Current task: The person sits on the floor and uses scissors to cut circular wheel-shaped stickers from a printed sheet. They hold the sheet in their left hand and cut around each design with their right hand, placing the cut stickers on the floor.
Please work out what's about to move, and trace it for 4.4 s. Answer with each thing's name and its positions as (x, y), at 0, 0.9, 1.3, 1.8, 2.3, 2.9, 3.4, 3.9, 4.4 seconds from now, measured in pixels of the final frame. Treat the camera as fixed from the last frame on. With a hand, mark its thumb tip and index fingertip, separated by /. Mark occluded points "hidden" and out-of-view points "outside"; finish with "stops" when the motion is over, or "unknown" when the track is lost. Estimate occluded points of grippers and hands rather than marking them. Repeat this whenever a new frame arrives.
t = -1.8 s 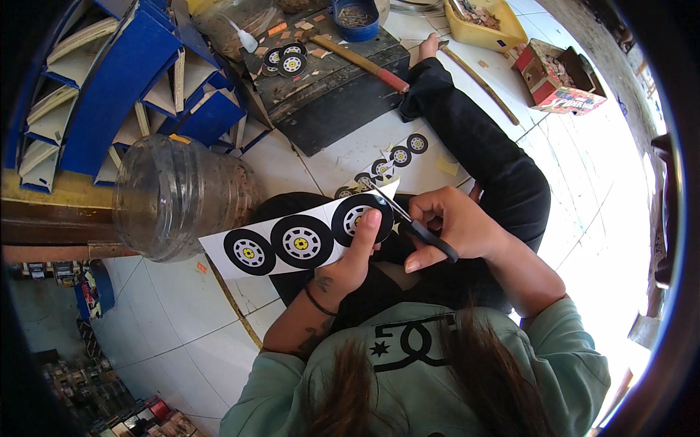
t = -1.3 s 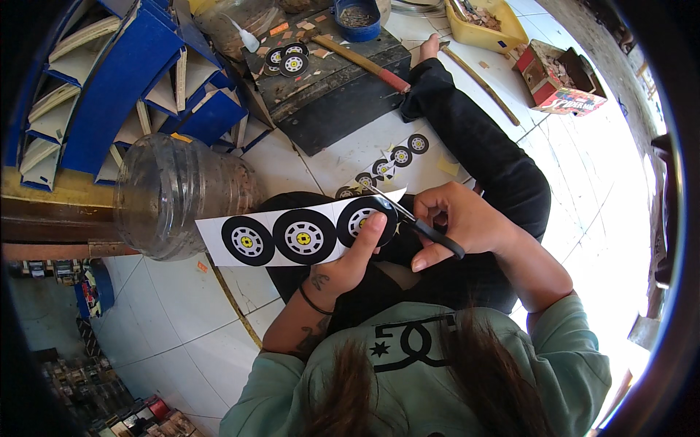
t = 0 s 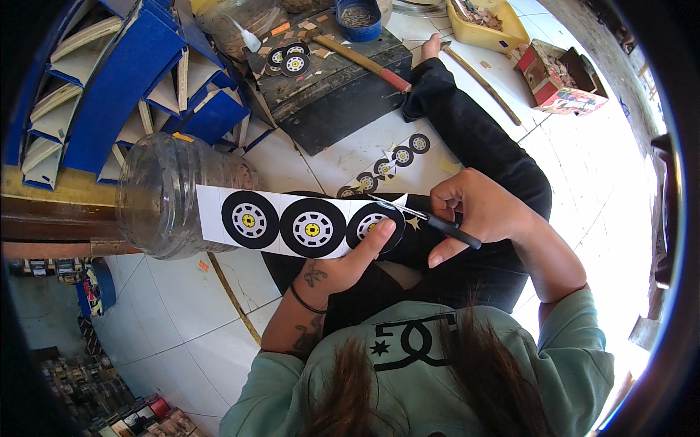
black-handled scissors: (435, 223) (422, 176) (413, 221) (411, 220) (414, 221) (420, 219) (426, 218) (430, 219) (432, 216)
white sheet of printed wheel stickers: (306, 227) (359, 145) (343, 141) (338, 141) (345, 141) (358, 140) (362, 143) (377, 147) (379, 151)
left hand: (388, 228)/(387, 215) (376, 194)/(386, 205) (369, 198)/(380, 212) (370, 201)/(379, 214) (374, 205)/(380, 215) (377, 209)/(382, 216) (379, 212)/(382, 220) (384, 216)/(385, 228) (386, 219)/(387, 229)
right hand: (431, 264)/(460, 226) (390, 210)/(396, 194) (400, 260)/(412, 236) (397, 261)/(418, 238) (399, 262)/(425, 237) (408, 259)/(435, 232) (415, 259)/(439, 229) (423, 261)/(448, 227) (427, 260)/(450, 223)

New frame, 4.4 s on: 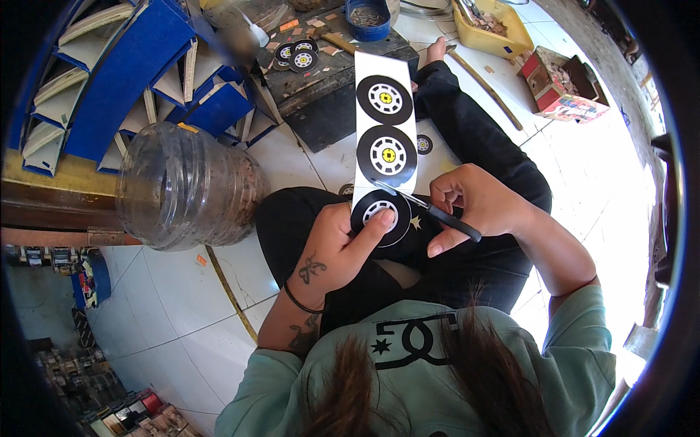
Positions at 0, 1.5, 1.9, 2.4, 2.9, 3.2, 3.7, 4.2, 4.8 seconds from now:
black-handled scissors: (436, 213) (439, 217) (439, 218) (416, 209) (408, 222) (400, 223) (406, 225) (410, 225) (412, 228)
white sheet of printed wheel stickers: (387, 146) (421, 161) (428, 163) (435, 163) (422, 191) (418, 186) (418, 187) (410, 188) (389, 204)
round wheel sticker cutout: hidden hidden hidden (368, 200) (362, 208) (359, 213) (359, 217) stops
left hand: (392, 213)/(393, 224) (400, 234)/(398, 239) (401, 239)/(399, 240) (354, 189)/(373, 186) (373, 196)/(371, 212) (372, 200)/(371, 215) (374, 206)/(373, 220) (375, 212)/(381, 220) (373, 216)/(380, 220)
right hand: (432, 256)/(454, 221) (443, 261)/(456, 217) (444, 259)/(466, 220) (402, 244)/(427, 229) (397, 253)/(413, 241) (387, 258)/(412, 242) (393, 261)/(423, 241) (402, 266)/(426, 239) (404, 269)/(428, 241)

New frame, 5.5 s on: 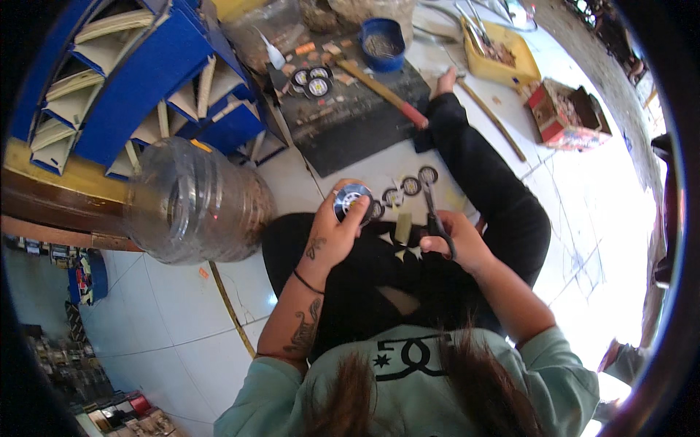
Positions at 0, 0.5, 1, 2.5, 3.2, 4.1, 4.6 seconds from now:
black-handled scissors: (434, 221) (473, 196) (495, 192) (425, 248) (426, 250) (435, 255) (437, 257)
white sheet of printed wheel stickers: (404, 227) (404, 227) (432, 207) (395, 250) (394, 255) (390, 266) (387, 271)
round wheel sticker cutout: (352, 203) (325, 76) stops
left hand: (365, 194)/(366, 197) (354, 121)/(333, 93) (417, 218)/(423, 197) (398, 228)/(395, 228) (398, 236)/(393, 230) (401, 250)/(396, 238) (401, 256)/(396, 247)
right hand: (420, 246)/(428, 240) (457, 202)/(456, 203) (480, 186)/(476, 195) (410, 282)/(422, 264) (411, 286)/(427, 266) (422, 291)/(446, 269) (425, 295)/(453, 269)

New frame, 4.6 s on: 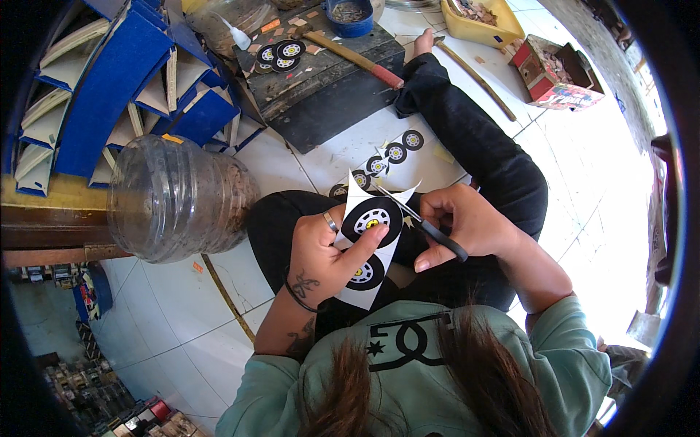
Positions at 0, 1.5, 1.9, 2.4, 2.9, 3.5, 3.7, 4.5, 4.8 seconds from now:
black-handled scissors: (424, 225) (449, 148) (443, 167) (404, 228) (403, 231) (408, 231) (410, 231) (418, 229) (421, 230)
white sheet of printed wheel stickers: (367, 245) (370, 196) (349, 208) (321, 227) (322, 235) (323, 239) (322, 238) (326, 237) (327, 236)
left hand: (382, 227)/(377, 217) (369, 254)/(337, 234) (391, 195)/(392, 193) (367, 202)/(370, 207) (370, 207)/(375, 215) (376, 215)/(375, 211) (377, 217)/(374, 209) (384, 227)/(379, 216) (386, 232)/(380, 219)
right hand: (414, 268)/(444, 238) (413, 169)/(421, 165) (408, 190)/(413, 191) (395, 268)/(405, 244) (389, 271)/(404, 246) unknown

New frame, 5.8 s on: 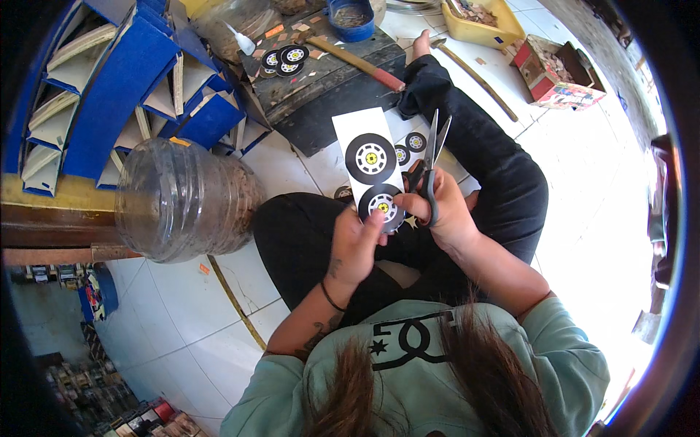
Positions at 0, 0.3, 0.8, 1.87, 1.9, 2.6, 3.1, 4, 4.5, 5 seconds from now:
black-handled scissors: (428, 175) (411, 215) (405, 229) (405, 232) (405, 232) (413, 231) (418, 228) (426, 221) (428, 219) (408, 212)
white sheet of printed wheel stickers: (372, 169) (341, 166) (347, 173) (347, 174) (348, 175) (360, 172) (374, 170) (391, 169) (400, 172) (407, 167)
left hand: (382, 204)/(390, 204) (362, 198)/(373, 209) (368, 206)/(377, 214) (371, 211)/(377, 220) (371, 211)/(377, 220) (375, 215)/(379, 227) (381, 218)/(384, 228) (386, 221)/(385, 233) (390, 226)/(388, 235) (352, 196)/(368, 202)
right hand: (393, 203)/(401, 187) (397, 245)/(405, 227) (395, 266)/(408, 247) (392, 270)/(413, 248) (392, 270)/(414, 248) (402, 270)/(424, 244) (406, 268)/(431, 239) (420, 260)/(449, 227) (423, 258)/(449, 226) (392, 243)/(412, 234)

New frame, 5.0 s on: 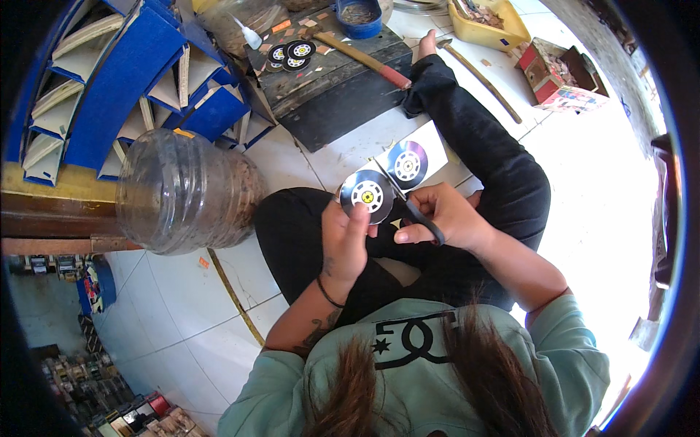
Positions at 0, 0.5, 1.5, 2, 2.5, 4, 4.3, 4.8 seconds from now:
black-handled scissors: (412, 209) (409, 216) (408, 218) (409, 218) (418, 220) (459, 163) (476, 146) (477, 145)
white sheet of printed wheel stickers: (412, 163) (413, 179) (422, 183) (421, 182) (409, 197) (446, 169) hidden hidden
round wheel sticker cutout: (366, 197) (366, 203) (367, 210) (365, 213) (367, 216) (277, 55) stops
left hand: (357, 190)/(373, 197) (373, 193)/(372, 202) (376, 203)/(382, 215) (376, 205)/(379, 221) (380, 210)/(381, 225) (291, 61)/(274, 55) (390, 161)/(390, 143) (398, 173)/(389, 147)
right hand: (396, 239)/(415, 231) (396, 246)/(415, 236) (397, 254)/(418, 233) (399, 256)/(424, 232) (407, 258)/(436, 229) (441, 173)/(446, 172) (455, 150)/(459, 156) (456, 147)/(459, 154)

